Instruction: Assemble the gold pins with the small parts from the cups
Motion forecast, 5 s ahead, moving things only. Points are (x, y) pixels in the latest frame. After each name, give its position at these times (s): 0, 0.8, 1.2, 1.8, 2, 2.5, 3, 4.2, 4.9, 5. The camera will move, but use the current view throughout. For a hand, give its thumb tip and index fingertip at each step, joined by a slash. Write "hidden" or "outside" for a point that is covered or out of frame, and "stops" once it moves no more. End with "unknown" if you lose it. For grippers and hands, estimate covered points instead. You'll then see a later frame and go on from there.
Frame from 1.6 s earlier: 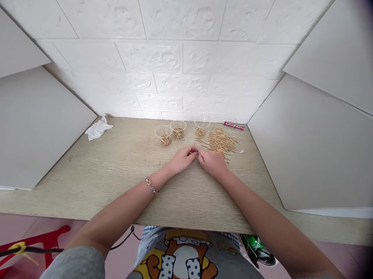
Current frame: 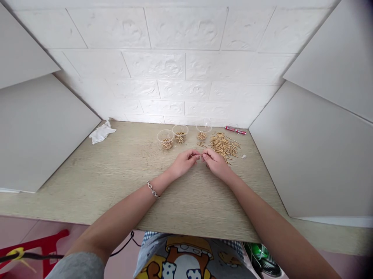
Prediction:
right hand: (204, 155)/(203, 160) (203, 159)/(200, 157) (201, 159)/(200, 159) (201, 159)/(200, 159) (200, 159)/(199, 160) (225, 146)/(221, 146) (209, 128)/(207, 128) (201, 128)/(198, 129) (199, 153)/(199, 153) (198, 154)/(198, 155)

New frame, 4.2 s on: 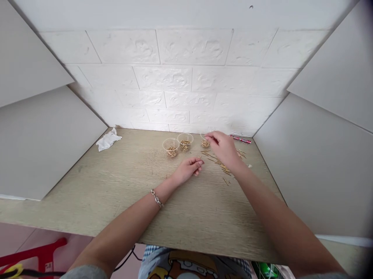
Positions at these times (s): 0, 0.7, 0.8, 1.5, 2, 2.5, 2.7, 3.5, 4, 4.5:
right hand: (207, 138)/(203, 139) (204, 162)/(204, 162) (203, 163)/(203, 164) (206, 162)/(202, 155) (204, 162)/(201, 157) (204, 161)/(202, 163) (205, 160)/(204, 163) (202, 163)/(198, 162) (200, 165)/(196, 163) (200, 166)/(196, 163)

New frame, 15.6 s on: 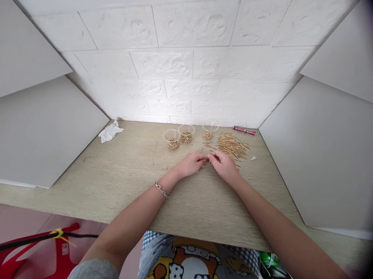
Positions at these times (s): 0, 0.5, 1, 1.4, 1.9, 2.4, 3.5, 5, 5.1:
right hand: (209, 156)/(208, 160) (208, 158)/(206, 159) (209, 156)/(208, 159) (211, 153)/(216, 163) (210, 156)/(209, 158) (210, 157)/(211, 161) (209, 157)/(210, 164) stops

